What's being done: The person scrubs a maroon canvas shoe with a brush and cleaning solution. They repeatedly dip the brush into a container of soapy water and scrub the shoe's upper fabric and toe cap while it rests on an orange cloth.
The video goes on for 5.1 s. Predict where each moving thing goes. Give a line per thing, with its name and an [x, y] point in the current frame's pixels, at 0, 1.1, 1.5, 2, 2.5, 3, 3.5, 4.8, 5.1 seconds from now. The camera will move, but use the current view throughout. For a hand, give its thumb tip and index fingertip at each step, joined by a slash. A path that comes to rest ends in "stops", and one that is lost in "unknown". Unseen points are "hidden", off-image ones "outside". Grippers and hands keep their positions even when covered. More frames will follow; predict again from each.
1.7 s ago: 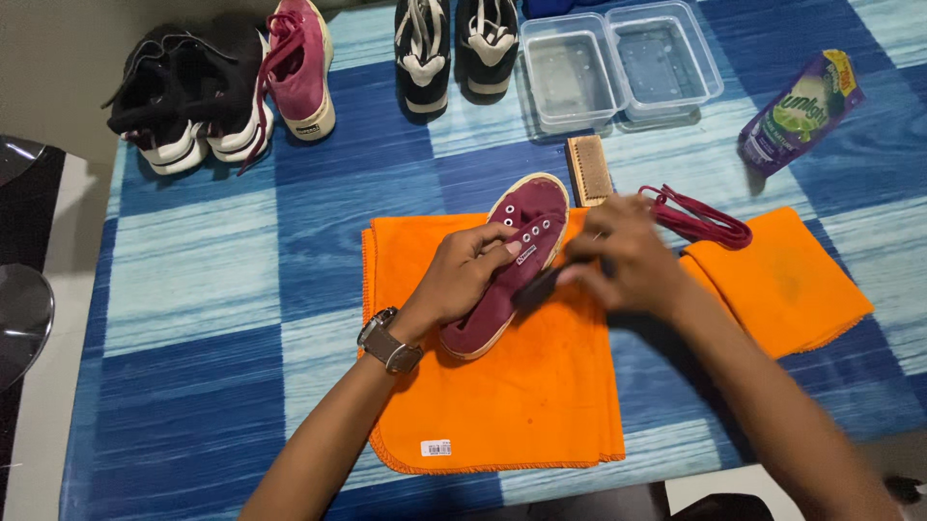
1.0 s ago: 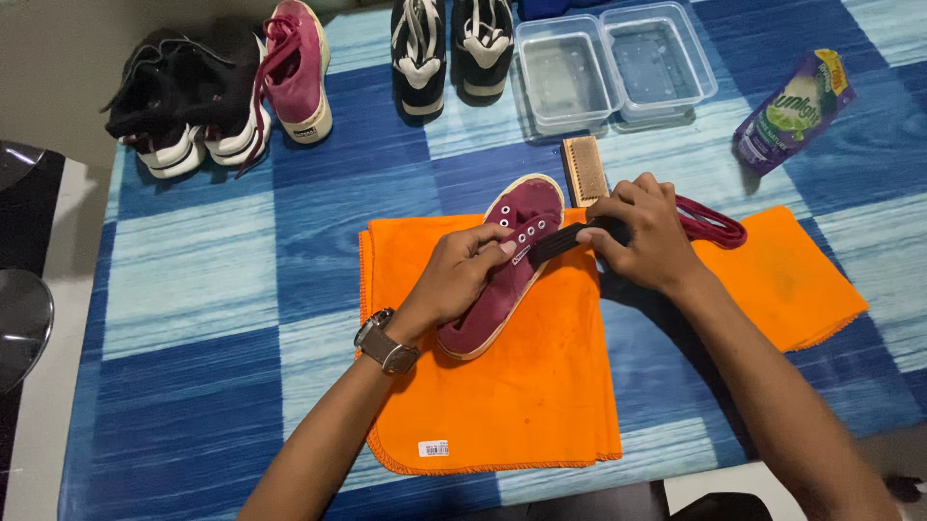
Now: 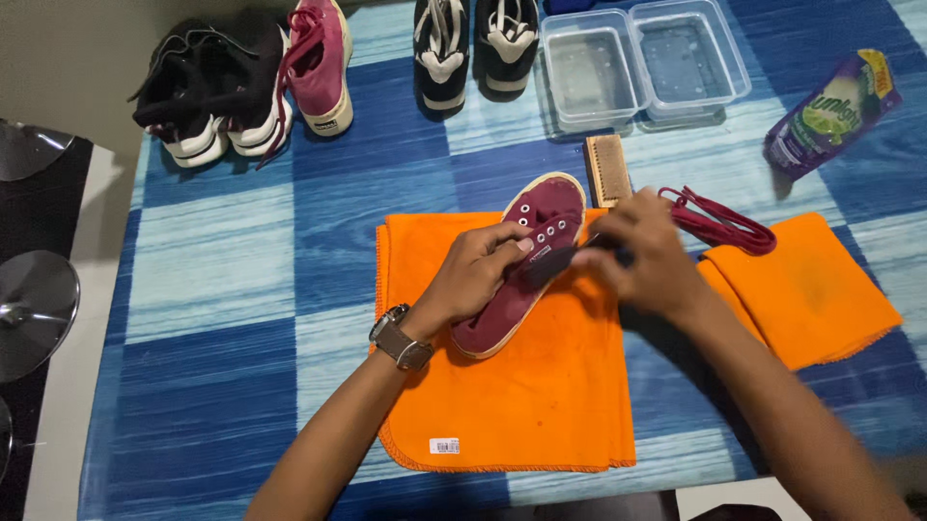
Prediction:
black scrubbing brush: [577, 256] [596, 230] [673, 158] [728, 79] [712, 93] [725, 71] [717, 77] [733, 44] [731, 64]
right hand: [570, 265]/[588, 244] [596, 235]/[613, 222] [678, 163]/[696, 165] [734, 101]/[755, 82] [719, 94]/[756, 69] [734, 79]/[756, 66] [727, 86]/[750, 71] [742, 64]/[763, 50] [738, 85]/[757, 72]

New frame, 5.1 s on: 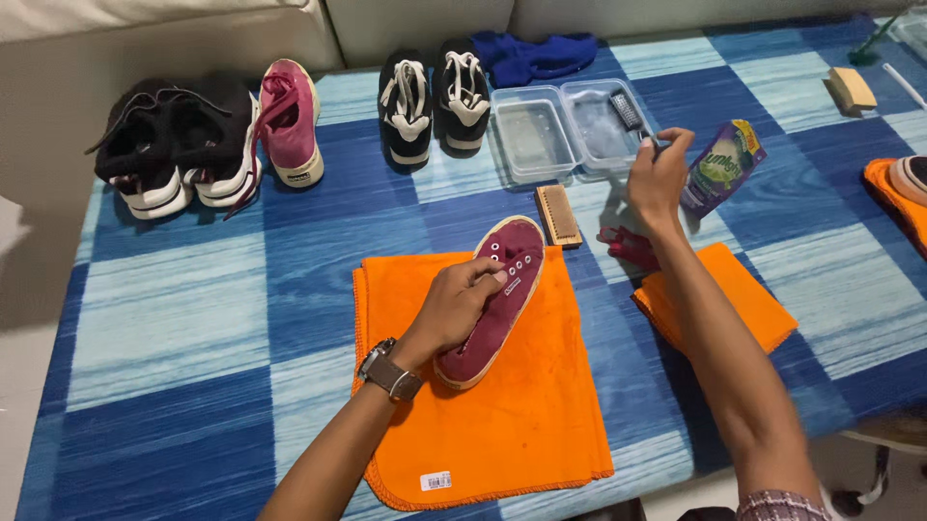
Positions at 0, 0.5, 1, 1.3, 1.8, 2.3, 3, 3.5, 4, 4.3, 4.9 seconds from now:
maroon canvas shoe without laces: [494, 301] [495, 300] [494, 300] [495, 301] [494, 303] [493, 303] [490, 303] [501, 304] [522, 304] [518, 303] [504, 296]
black scrubbing brush: [640, 130] [628, 135] [611, 145] [581, 138] [563, 143] [564, 144] [563, 151] [605, 149] [602, 162] stops
left hand: [498, 277]/[512, 276] [501, 276]/[512, 274] [502, 276]/[512, 274] [502, 278]/[514, 277] [502, 277]/[512, 276] [500, 277]/[510, 276] [498, 279]/[509, 274] [498, 277]/[505, 287] [484, 296]/[483, 294] [510, 378]/[488, 329] [486, 398]/[481, 350]
right hand: [647, 146]/[659, 137] [635, 148]/[646, 140] [623, 149]/[638, 141] [593, 145]/[607, 135] [570, 148]/[593, 135] [572, 148]/[593, 138] [572, 154]/[589, 143] [609, 158]/[622, 158] [607, 173]/[622, 163] [607, 171]/[624, 156] [600, 172]/[604, 162]

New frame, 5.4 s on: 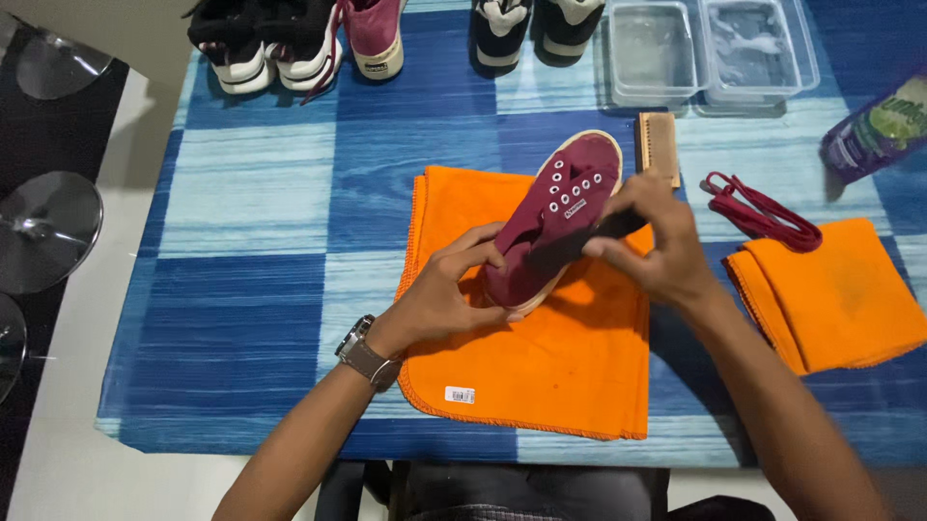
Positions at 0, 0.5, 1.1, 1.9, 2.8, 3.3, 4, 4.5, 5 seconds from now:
black scrubbing brush: [587, 239] [592, 233] [600, 229] [570, 265] [585, 253] [579, 260] [619, 211] [598, 238] [575, 264]
left hand: [521, 320]/[506, 277] [518, 321]/[501, 276] [518, 326]/[506, 277] [517, 320]/[510, 280] [522, 319]/[511, 276] [519, 324]/[513, 279] [508, 271]/[520, 272] stops
right hand: [584, 245]/[600, 215] [583, 243]/[610, 217] [589, 241]/[617, 214] [559, 278]/[581, 246] [577, 268]/[604, 239] [571, 274]/[598, 251] [607, 220]/[638, 198] [590, 252]/[621, 229] [569, 275]/[598, 251]

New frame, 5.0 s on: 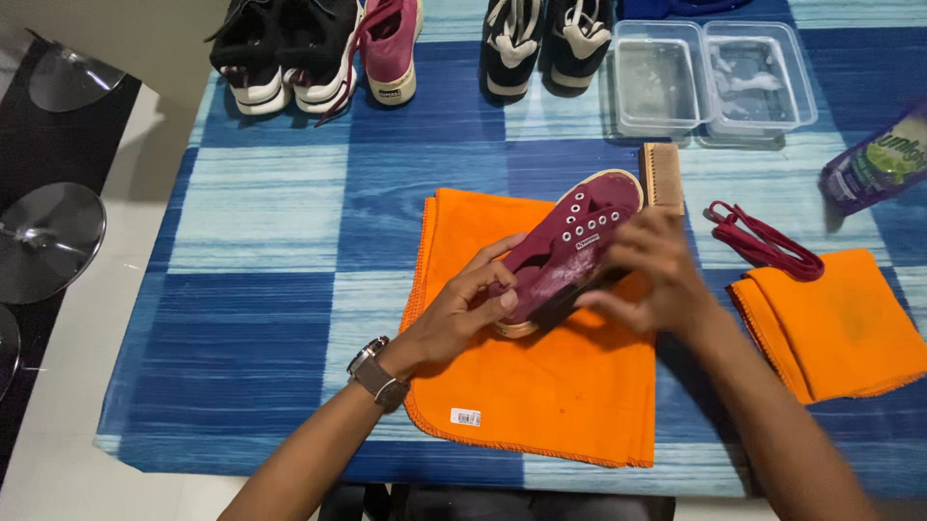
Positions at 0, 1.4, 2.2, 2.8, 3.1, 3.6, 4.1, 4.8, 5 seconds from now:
maroon canvas shoe without laces: [565, 252] [543, 230] stops
black scrubbing brush: [582, 291] [580, 289] [578, 301] [598, 290] [591, 310] [604, 286] [609, 270] [601, 260] [617, 238]
left hand: [518, 299]/[516, 300] [534, 332]/[537, 280] [519, 324]/[547, 275] [528, 325]/[545, 278] [535, 334]/[545, 280] [539, 347]/[542, 282] stops
right hand: [576, 302]/[604, 278] [571, 300]/[575, 285] [571, 314]/[587, 300] [582, 304]/[602, 293] [574, 311]/[598, 306] [590, 293]/[605, 287] [599, 280]/[605, 274] [592, 261]/[597, 255] [610, 241]/[618, 232]

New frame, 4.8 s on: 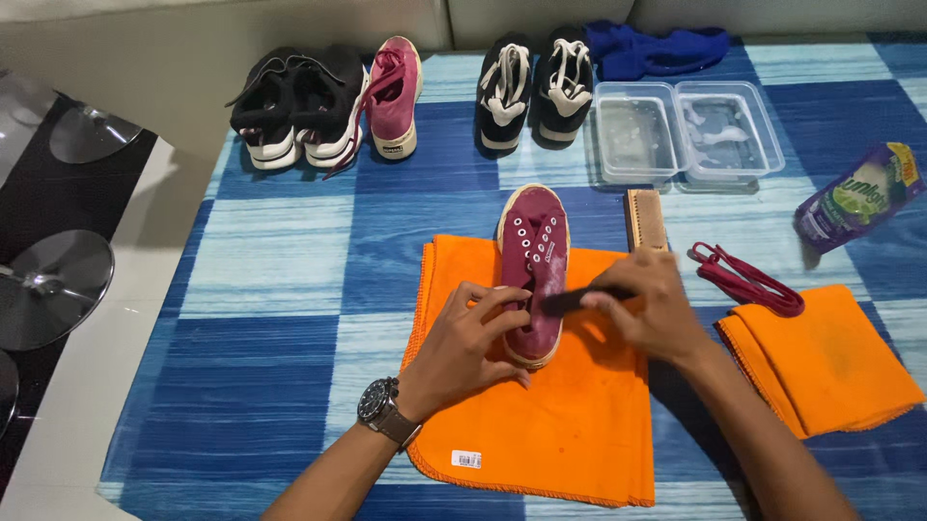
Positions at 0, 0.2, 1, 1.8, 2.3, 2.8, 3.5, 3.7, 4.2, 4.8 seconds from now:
maroon canvas shoe without laces: [533, 275] [533, 274] [534, 271] [532, 271] [533, 272] [533, 273] [533, 269] [526, 270] [450, 292] [453, 294]
black scrubbing brush: [591, 298] [605, 277] [600, 292] [584, 297] [581, 285] [584, 273] [609, 259] [609, 269] [576, 307] [573, 315]
left hand: [533, 384]/[533, 321] [534, 382]/[536, 323] [535, 382]/[534, 322] [534, 379]/[539, 319] [528, 368]/[543, 319] [528, 369]/[543, 319] [528, 370]/[541, 319] [529, 372]/[544, 319] [526, 338]/[529, 305] [519, 354]/[528, 322]
right hand: [582, 299]/[587, 293] [598, 280]/[606, 271] [588, 293]/[595, 291] [579, 297]/[584, 289] [580, 281]/[590, 273] [581, 273]/[593, 264] [601, 258]/[614, 259] [615, 262]/[611, 270] [572, 309]/[587, 299] [563, 334]/[576, 313]

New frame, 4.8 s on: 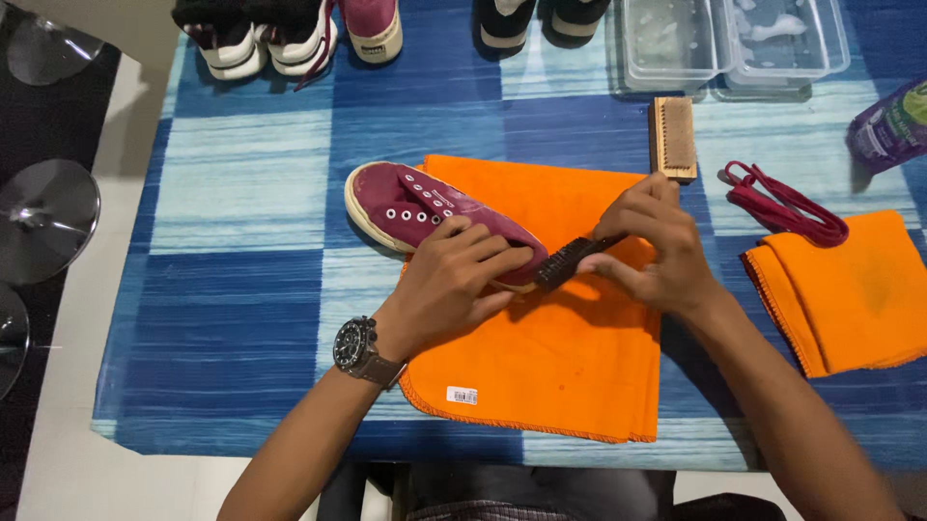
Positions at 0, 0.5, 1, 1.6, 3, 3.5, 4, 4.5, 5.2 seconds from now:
maroon canvas shoe without laces: [446, 227] [449, 225] [458, 213] [512, 285] [506, 264] [510, 265] [513, 274] stops
black scrubbing brush: [584, 250] [590, 243] [625, 203] [661, 220] [626, 230] [653, 208] [676, 200] [652, 220] [687, 194]
left hand: [521, 293]/[532, 259] [493, 286]/[491, 241] [446, 267]/[444, 178] [513, 323]/[488, 250] [513, 304]/[479, 255] [509, 301]/[479, 248] [511, 318]/[485, 255] stops
right hand: [571, 272]/[587, 248] [582, 250]/[608, 230] [613, 210]/[644, 196] [648, 222]/[687, 198] [599, 244]/[641, 218] [629, 212]/[655, 197] [640, 213]/[687, 187] [616, 240]/[678, 191] [650, 205]/[721, 163]

